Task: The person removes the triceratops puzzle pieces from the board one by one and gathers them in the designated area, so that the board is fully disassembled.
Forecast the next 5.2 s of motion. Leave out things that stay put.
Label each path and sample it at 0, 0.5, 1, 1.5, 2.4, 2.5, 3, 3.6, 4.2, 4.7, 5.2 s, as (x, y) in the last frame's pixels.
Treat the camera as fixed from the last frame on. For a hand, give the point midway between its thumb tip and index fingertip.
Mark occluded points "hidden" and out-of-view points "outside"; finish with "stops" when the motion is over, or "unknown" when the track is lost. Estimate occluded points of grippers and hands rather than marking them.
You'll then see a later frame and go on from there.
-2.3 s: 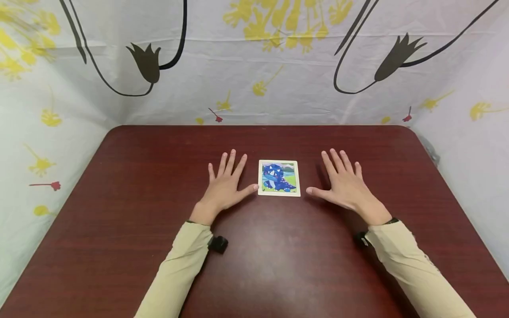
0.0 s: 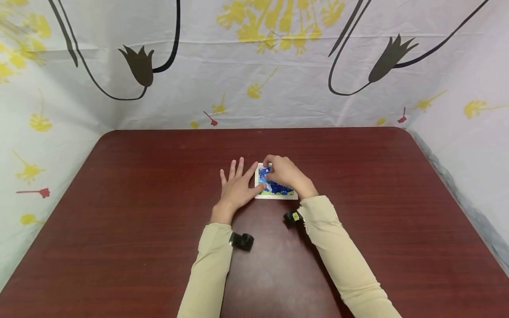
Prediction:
pale pink and blue corner puzzle piece: (264, 170) (264, 170) (263, 170) (264, 170) (264, 168) (264, 168) (265, 167) (294, 156) (307, 163) stops
right hand: (269, 172) (268, 172) (268, 172) (270, 172) (269, 170) (269, 170) (269, 168) (300, 157) (314, 162) (313, 159) (299, 156)

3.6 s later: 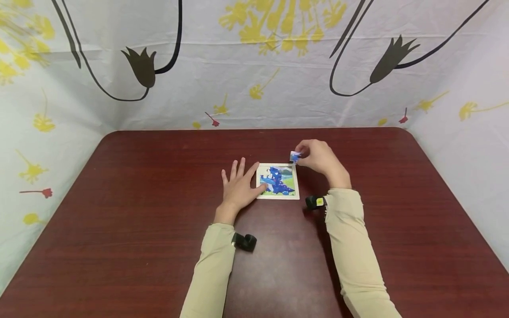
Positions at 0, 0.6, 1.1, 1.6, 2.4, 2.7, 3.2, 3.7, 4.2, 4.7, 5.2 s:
pale pink and blue corner puzzle piece: (295, 156) (308, 163) stops
right hand: (302, 157) (315, 163) (314, 160) (301, 157) (277, 174) (277, 174) (279, 175) (277, 173) (277, 173) stops

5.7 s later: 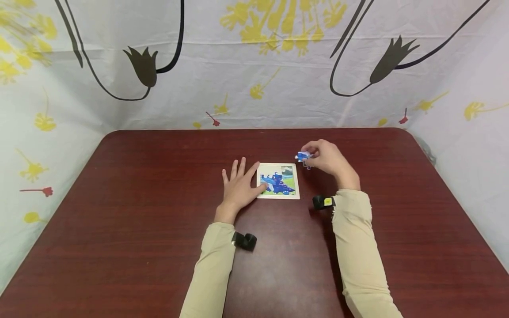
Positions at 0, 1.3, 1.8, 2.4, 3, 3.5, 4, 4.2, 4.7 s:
blue puzzle piece with pale edge: (304, 156) (322, 162) stops
right hand: (309, 157) (329, 163) (328, 162) (321, 153) (291, 174) stops

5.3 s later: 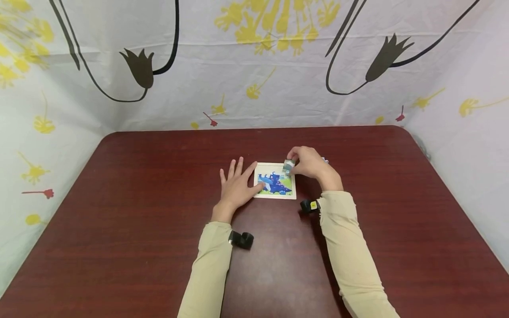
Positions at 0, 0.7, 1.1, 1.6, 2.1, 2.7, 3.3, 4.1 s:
gray-green landscape corner puzzle piece: (288, 166) (337, 160) stops
right hand: (294, 166) (343, 160) (344, 162) (341, 162) (340, 159) (341, 160) (342, 149) (271, 177)

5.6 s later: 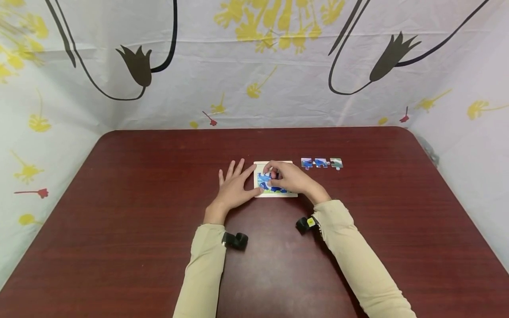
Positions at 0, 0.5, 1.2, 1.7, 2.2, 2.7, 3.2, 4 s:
light blue edge puzzle piece: (265, 178) (265, 178) (264, 178) (280, 166) (307, 167) (309, 174) stops
right hand: (271, 179) (271, 178) (271, 176) (290, 165) (317, 166) (319, 172) stops

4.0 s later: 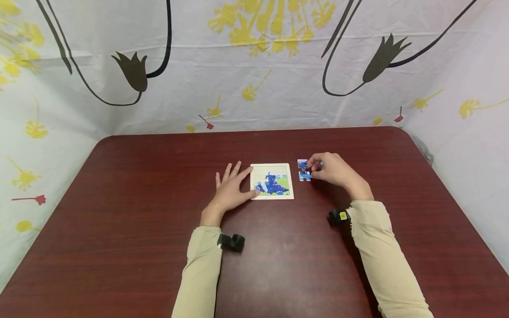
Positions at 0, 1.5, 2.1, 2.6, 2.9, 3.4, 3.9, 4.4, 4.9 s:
dark blue interior puzzle piece: (271, 179) (271, 179) (271, 179) (270, 178) (270, 178) (270, 178) (269, 178) (275, 174) (291, 174)
right hand: (315, 171) (278, 182) (278, 181) (278, 181) (278, 181) (276, 180) (276, 178) (284, 174) (299, 173)

